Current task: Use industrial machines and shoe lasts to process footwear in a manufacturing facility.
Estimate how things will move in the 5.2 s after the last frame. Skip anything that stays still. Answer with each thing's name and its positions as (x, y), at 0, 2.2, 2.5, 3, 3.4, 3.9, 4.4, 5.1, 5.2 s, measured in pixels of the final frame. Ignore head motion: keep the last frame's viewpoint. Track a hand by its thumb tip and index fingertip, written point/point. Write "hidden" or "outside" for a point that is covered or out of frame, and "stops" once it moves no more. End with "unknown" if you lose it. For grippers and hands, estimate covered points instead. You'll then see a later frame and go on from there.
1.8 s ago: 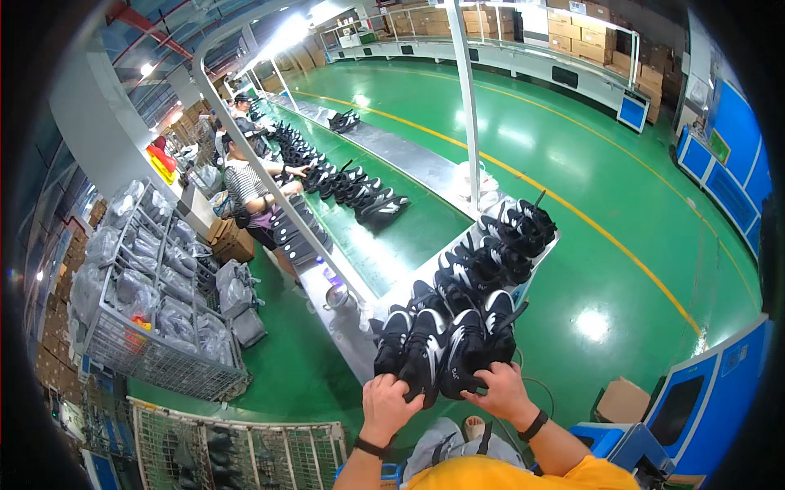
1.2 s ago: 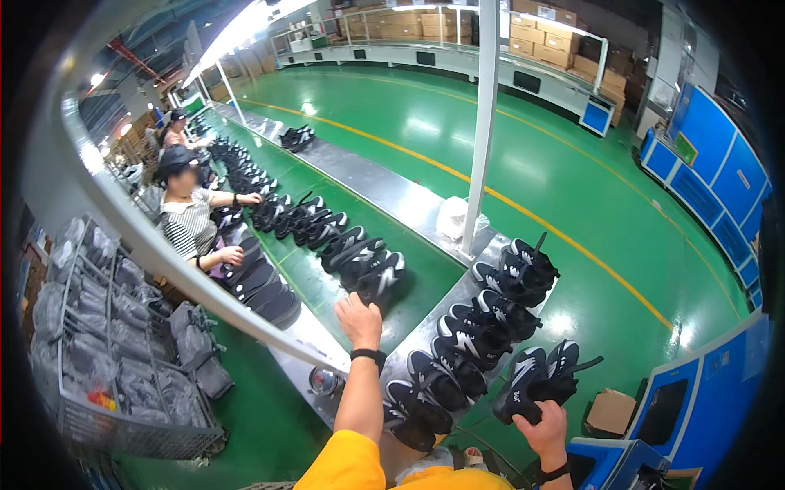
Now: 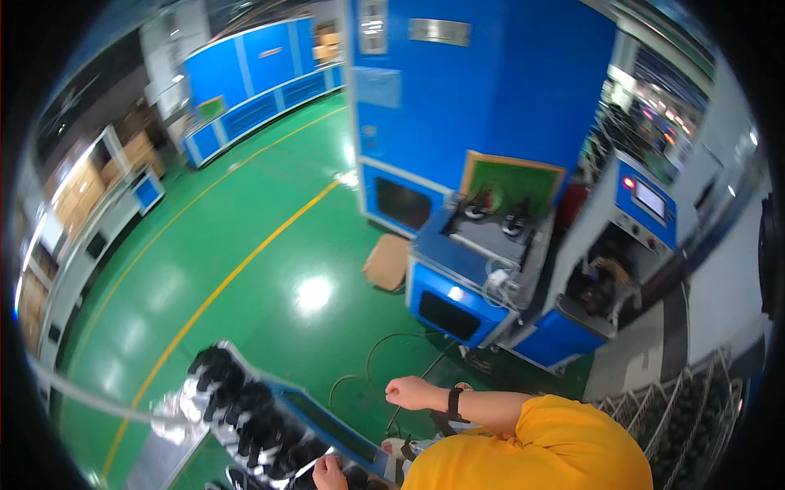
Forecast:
black and white sneaker: (515, 220) (544, 201) (604, 203) (630, 264) (648, 256) (626, 253) (626, 255) (606, 310) (597, 314)
left hand: (329, 457)/(336, 458) (528, 227)/(521, 224) (577, 255)/(573, 234) (583, 313)/(579, 308) (602, 305)/(596, 301) (584, 313)/(577, 317) (576, 302)/(569, 307) (578, 311)/(576, 332) (573, 315)/(569, 328)
right hand: (386, 397)/(388, 394) (605, 227)/(614, 214) (590, 250)/(594, 239) (596, 313)/(601, 300) (624, 304)/(631, 296) (606, 296)/(617, 280) (608, 293)/(625, 280) (598, 309)/(603, 322) (605, 293)/(600, 307)

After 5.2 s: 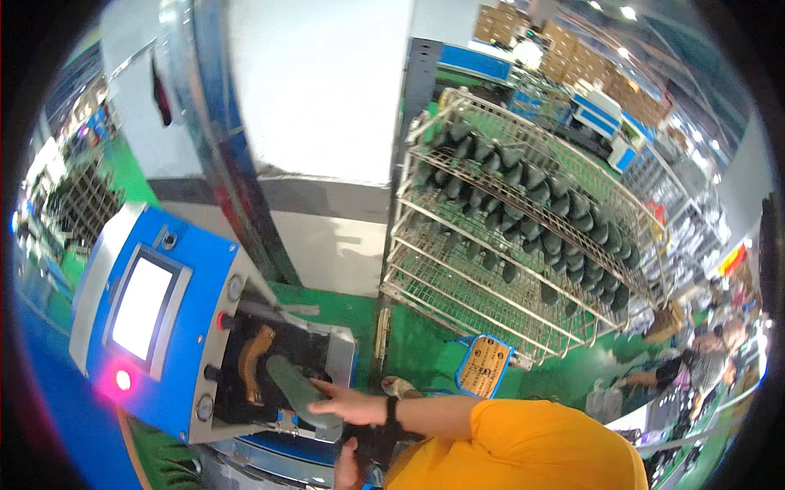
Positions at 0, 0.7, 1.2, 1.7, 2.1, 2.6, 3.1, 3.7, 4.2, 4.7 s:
black and white sneaker: (374, 443) (421, 390) (441, 367) (450, 361) (448, 363) (445, 371) (413, 393) outside stops
left hand: (349, 438)/(361, 431) (410, 398)/(406, 396) (419, 370)/(418, 375) (428, 359)/(423, 363) (431, 364)/(424, 365) (426, 372)/(417, 375) (403, 409)/(395, 409) outside outside outside
right hand: (310, 407)/(312, 383) (525, 301)/(537, 300) (542, 302)/(545, 306) (561, 312)/(558, 316) (575, 323)/(569, 322) (583, 325)/(577, 321) (499, 303)/(502, 301) (195, 424)/(165, 403) (203, 417)/(171, 399) (271, 481)/(216, 446)

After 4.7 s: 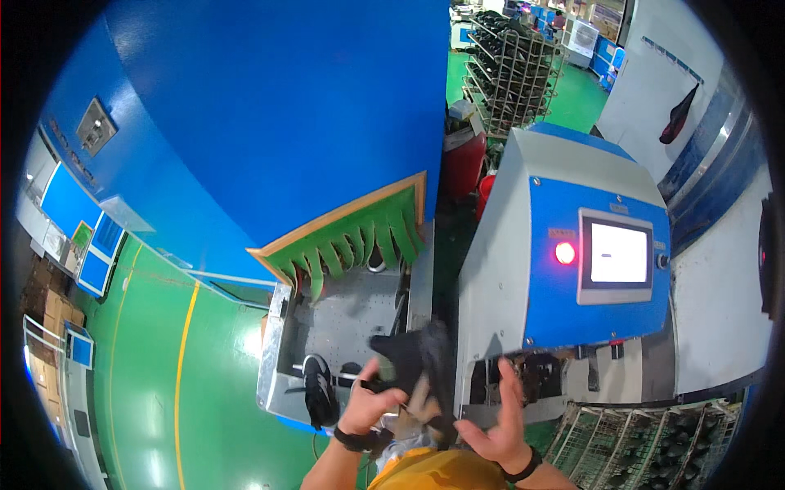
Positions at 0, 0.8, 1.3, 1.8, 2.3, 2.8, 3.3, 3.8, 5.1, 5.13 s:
black and white sneaker: (417, 367) (594, 421) (550, 391) (553, 392) (582, 441) (576, 448) (561, 401) (548, 385) (550, 434) (550, 434)
left hand: (405, 394)/(396, 357) (504, 437)/(505, 447) (493, 414)/(497, 416) (491, 417)/(489, 427) (510, 427)/(506, 415) (522, 455)/(517, 463) (520, 423)/(522, 428) (518, 414)/(529, 418) (566, 366)/(548, 356) (564, 364)/(546, 356)
right hand: (468, 415)/(511, 366) (560, 417)/(578, 383) (533, 394)/(554, 357) (528, 403)/(556, 375) (562, 432)/(562, 410) (554, 443)/(554, 421) (542, 408)/(569, 370) (531, 389)/(557, 358) (530, 391)/(551, 378) (530, 390)/(551, 380)

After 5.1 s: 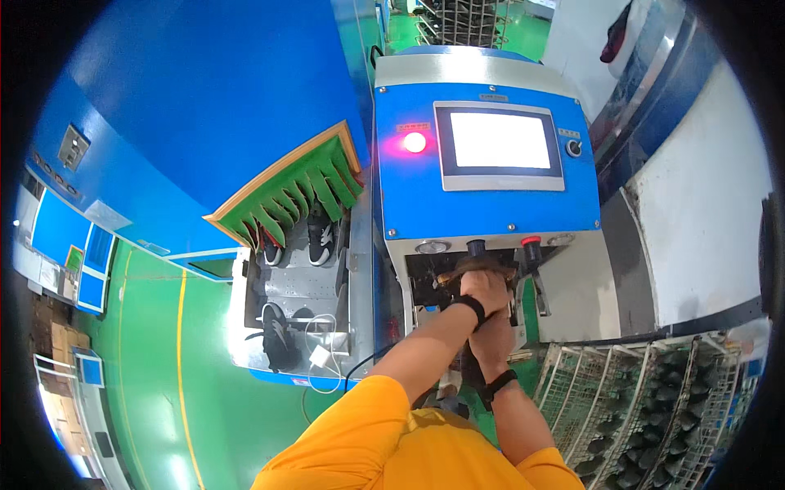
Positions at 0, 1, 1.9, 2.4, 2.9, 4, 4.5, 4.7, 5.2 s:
black and white sneaker: (278, 337) (278, 337) (278, 337) (278, 337) (278, 337) (278, 337) (259, 359) (255, 442) outside
black and white sneaker: (473, 349) (466, 320) (437, 372) (399, 379) (440, 411) (336, 362) (290, 349) (276, 424) outside
dark green shoe last: hidden hidden (473, 315) (460, 313) (545, 450) hidden hidden hidden hidden
left hand: (509, 284)/(490, 278) (487, 306)/(474, 295) (434, 327)/(444, 354) (406, 361)/(410, 372) (454, 406)/(449, 410) (321, 399)/(319, 385) (290, 381)/(284, 382) (285, 452)/(280, 453) outside
right hand: (470, 312)/(495, 302) (450, 342)/(493, 324) (436, 419)/(467, 382) (443, 335)/(468, 310) (520, 469)/(532, 461) (540, 439)/(539, 435) (476, 347)/(477, 334) (444, 322)/(444, 310) (408, 352)/(407, 338)

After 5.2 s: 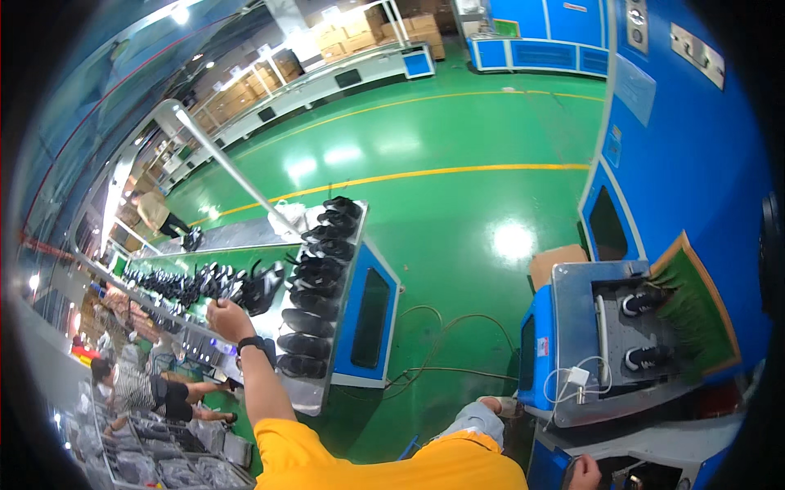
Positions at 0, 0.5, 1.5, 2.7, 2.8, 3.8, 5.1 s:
black and white sneaker: (649, 358) (649, 358) (610, 470) outside outside (559, 485) (531, 483)
left hand: (230, 297)/(227, 299) (596, 366)/(613, 353) (619, 457)/(642, 444) (571, 481)/(565, 475) (571, 480)/(565, 475) (597, 478)/outside (563, 481)/(565, 474)

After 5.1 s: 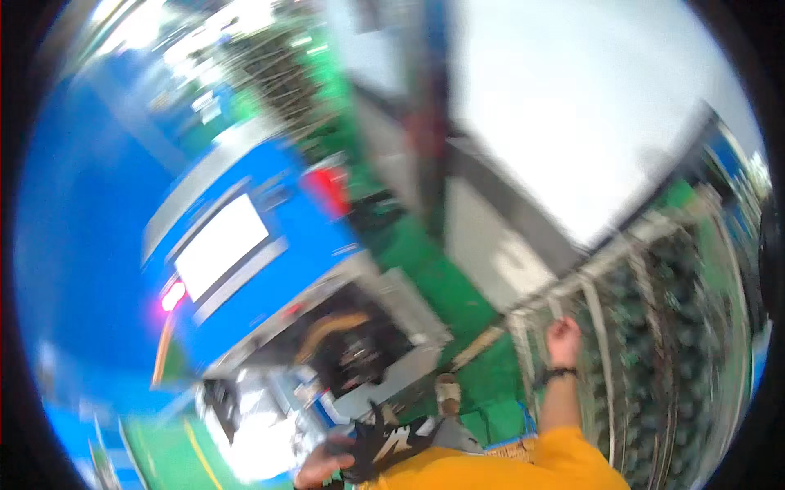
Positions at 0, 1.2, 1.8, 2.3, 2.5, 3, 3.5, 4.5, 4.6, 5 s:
black and white sneaker: (386, 446) (258, 454) stops
black and white sneaker: hidden (203, 367) (199, 413) (331, 413) (345, 396) (335, 384) (311, 423) (340, 379) (349, 385) (335, 407)
left hand: (348, 454)/(349, 443) (234, 373)/(224, 379) (255, 426)/(255, 393) (361, 438)/(362, 449) (351, 406)/(359, 414) (357, 398)/(365, 399) (338, 405)/(346, 409) (382, 397)/(390, 391) (384, 400)/(388, 395) (365, 414)/(363, 402)
right hand: (567, 318)/(566, 320) (246, 352)/(230, 334) (266, 428)/(264, 374) (398, 405)/(403, 367) (391, 388)/(402, 341) (379, 388)/(373, 339) (377, 403)/(370, 397) (372, 388)/(367, 340) (382, 387)/(376, 340) (384, 398)/(402, 364)

